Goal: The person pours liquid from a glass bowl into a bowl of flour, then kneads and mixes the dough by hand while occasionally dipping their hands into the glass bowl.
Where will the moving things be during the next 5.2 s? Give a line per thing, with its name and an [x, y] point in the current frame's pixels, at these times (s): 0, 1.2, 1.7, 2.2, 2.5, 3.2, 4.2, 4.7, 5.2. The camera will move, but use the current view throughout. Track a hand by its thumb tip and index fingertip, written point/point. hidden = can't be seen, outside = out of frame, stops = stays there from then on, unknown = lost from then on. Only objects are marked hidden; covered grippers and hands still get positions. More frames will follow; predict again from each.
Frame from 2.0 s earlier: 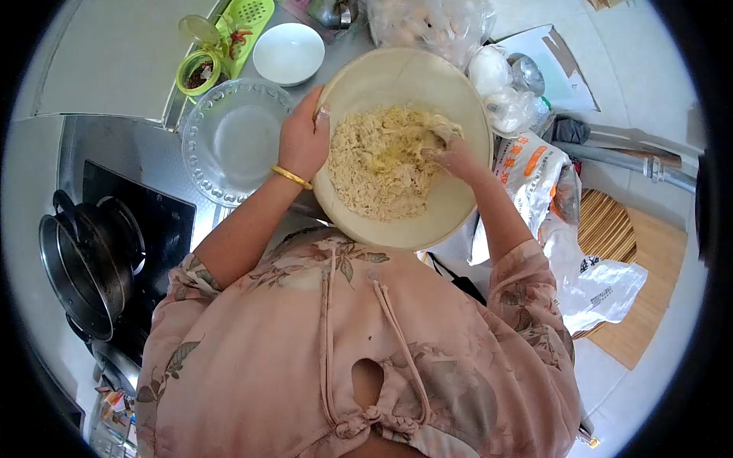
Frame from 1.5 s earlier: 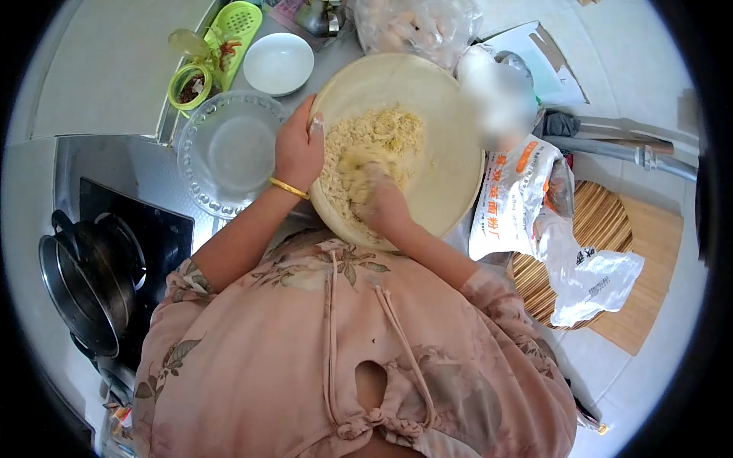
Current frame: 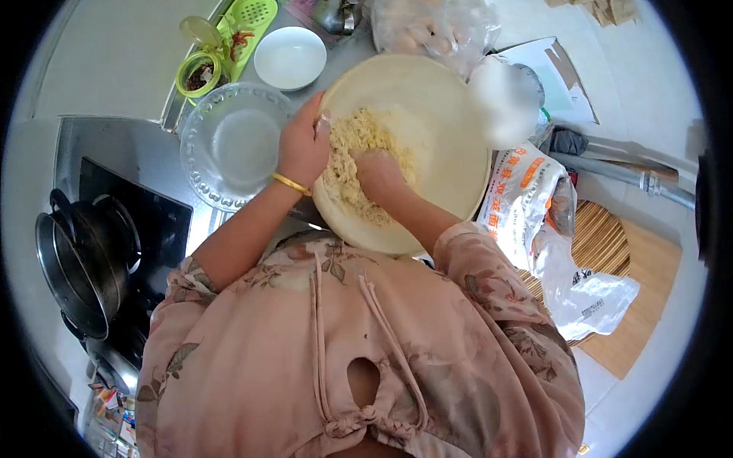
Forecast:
pale yellow dough: [364, 164] [373, 173] [377, 173] [367, 162] [369, 158] [368, 179] [377, 176] [385, 180] [387, 179]
right hand: [366, 171]/[361, 164] [386, 184]/[383, 171] [387, 218]/[410, 191] [367, 182]/[368, 161] [358, 168]/[357, 146] [360, 180]/[359, 155] [331, 150]/[340, 135] [408, 201]/[404, 188] [428, 154]/[432, 144]

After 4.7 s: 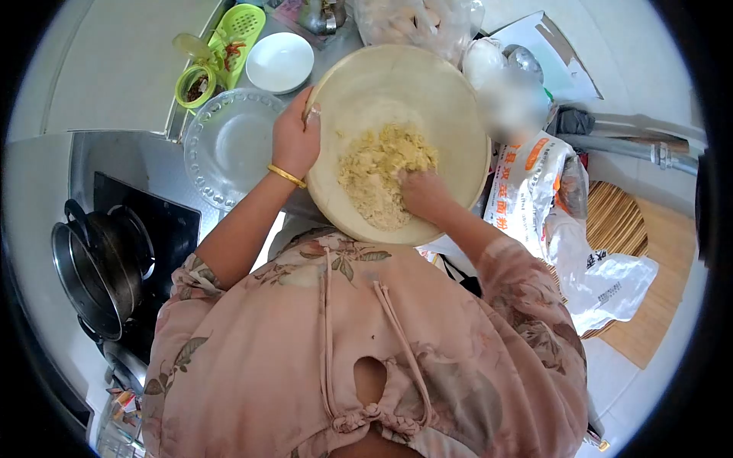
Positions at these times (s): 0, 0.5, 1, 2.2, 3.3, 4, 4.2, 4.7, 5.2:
pale yellow dough: [385, 173] [387, 172] [378, 166] [369, 140] [363, 129] [363, 144] [362, 139] [356, 130] [358, 137]
right hand: [409, 192]/[405, 180] [424, 142]/[429, 133] [363, 191]/[383, 176] [334, 147]/[351, 131] [351, 123]/[362, 107] [368, 99]/[363, 106] [344, 154]/[363, 138] [339, 111]/[358, 98] [336, 166]/[350, 152]

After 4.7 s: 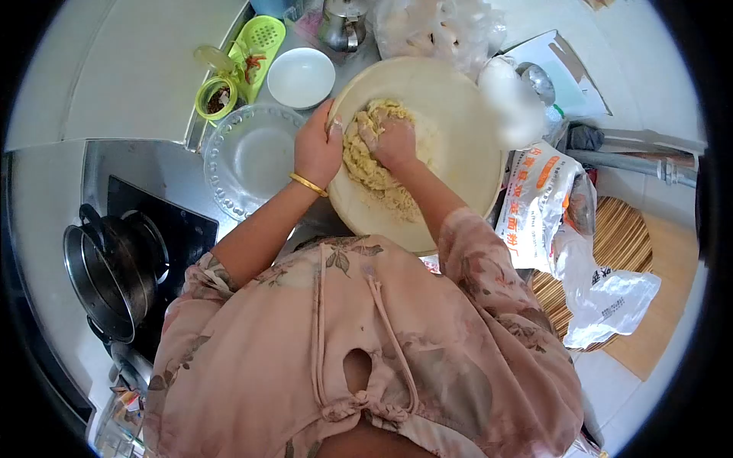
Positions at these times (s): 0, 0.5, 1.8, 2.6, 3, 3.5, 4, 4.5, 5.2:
pale yellow dough: [377, 149] [378, 156] [409, 129] [418, 127] [427, 116] [416, 112] [428, 139] [449, 150] [448, 139]
left hand: [336, 119]/[330, 100] [335, 119]/[333, 102] [337, 120]/[335, 102] [339, 120]/[335, 102] [337, 120]/[332, 102] [338, 122]/[332, 102] [412, 131]/[411, 99] [447, 153]/[452, 138] [443, 148]/[443, 122]
right hand: [359, 129]/[377, 116] [356, 183]/[369, 169] [349, 167]/[362, 161] [369, 200]/[369, 182] [405, 129]/[427, 119] [395, 140]/[410, 125] [439, 174]/[433, 153] [474, 138]/[449, 130] [499, 142]/[457, 129]

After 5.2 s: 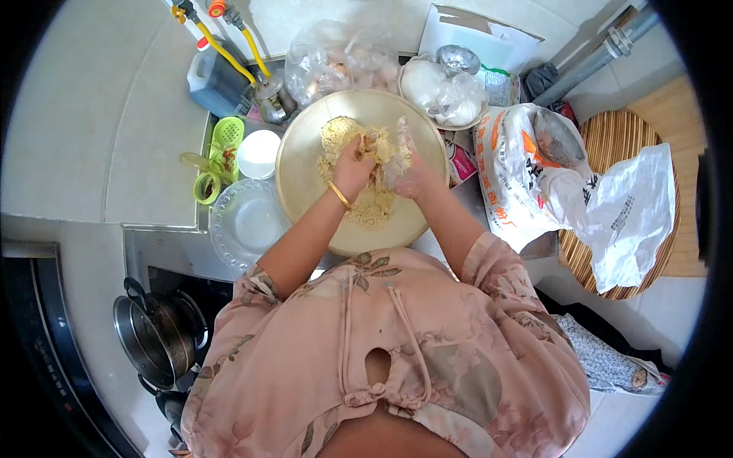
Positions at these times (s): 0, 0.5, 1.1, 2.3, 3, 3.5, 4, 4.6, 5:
pale yellow dough: [357, 149] [359, 153] [364, 161] [363, 172] [358, 170] [346, 192] [339, 185] [330, 184] [326, 186]
left hand: [371, 159]/[367, 139] [366, 149]/[371, 148] [361, 150]/[362, 131] [346, 163]/[335, 158] [342, 149]/[332, 152] [332, 185]/[334, 188] [318, 185]/[316, 173] [260, 197]/[275, 192] [215, 250]/[220, 251]
right hand: [406, 128]/[369, 138] [366, 146]/[368, 139] [353, 231]/[362, 222] [354, 186]/[360, 183] [345, 157]/[352, 149] [344, 215]/[343, 197] [338, 159]/[345, 144] [343, 181]/[352, 177] [234, 183]/[227, 188]

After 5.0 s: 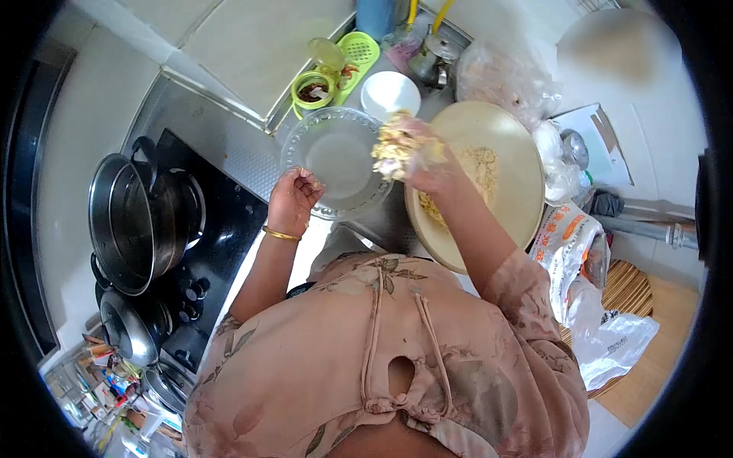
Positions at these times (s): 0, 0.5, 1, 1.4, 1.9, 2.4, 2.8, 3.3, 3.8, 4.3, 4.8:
pale yellow dough: [464, 183] [464, 183] [464, 183] [464, 183] [464, 183] [464, 183] [460, 210] [448, 177] [452, 201] [440, 177] [489, 169]
left hand: [295, 169]/[302, 175] [270, 185]/[274, 189] [283, 183]/[288, 187] [443, 184]/[442, 177] [449, 191]/[447, 183] [449, 188]/[446, 183] [449, 189]/[446, 184] [447, 185]/[445, 180] [449, 187]/[446, 183] [446, 188]/[444, 183] [340, 165]/[337, 152]
right hand: [406, 128]/[388, 124] [344, 179]/[346, 174] [326, 148]/[325, 152] [492, 165]/[494, 163] [423, 158]/[426, 156] [482, 180]/[489, 183] [463, 201]/[465, 185] [431, 167]/[445, 151] [444, 205]/[458, 188] [429, 165]/[441, 155] [496, 173]/[513, 164]

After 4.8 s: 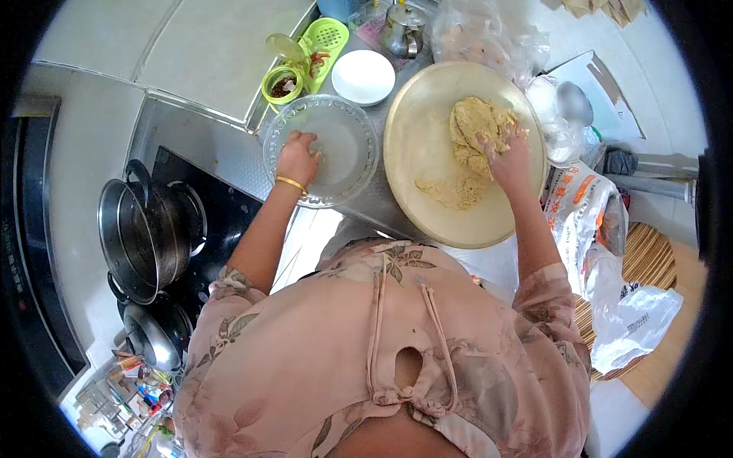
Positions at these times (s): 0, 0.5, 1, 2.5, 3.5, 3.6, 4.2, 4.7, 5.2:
pale yellow dough: [481, 135] [478, 135] [478, 135] [478, 135] [478, 135] [478, 135] [478, 135] [476, 134] [450, 159]
left hand: [320, 152]/[316, 140] [357, 164]/[359, 162] [430, 184]/[439, 177] [428, 162]/[435, 150] [423, 159]/[430, 140] [421, 159]/[430, 139] [425, 156]/[433, 139] stops
right hand: [485, 138]/[503, 126] [443, 194]/[458, 181] [452, 201]/[450, 178] [470, 206]/[466, 200] [408, 144]/[407, 135] [428, 107]/[431, 101] [436, 189]/[436, 183] [484, 152]/[500, 138] [481, 152]/[495, 143]

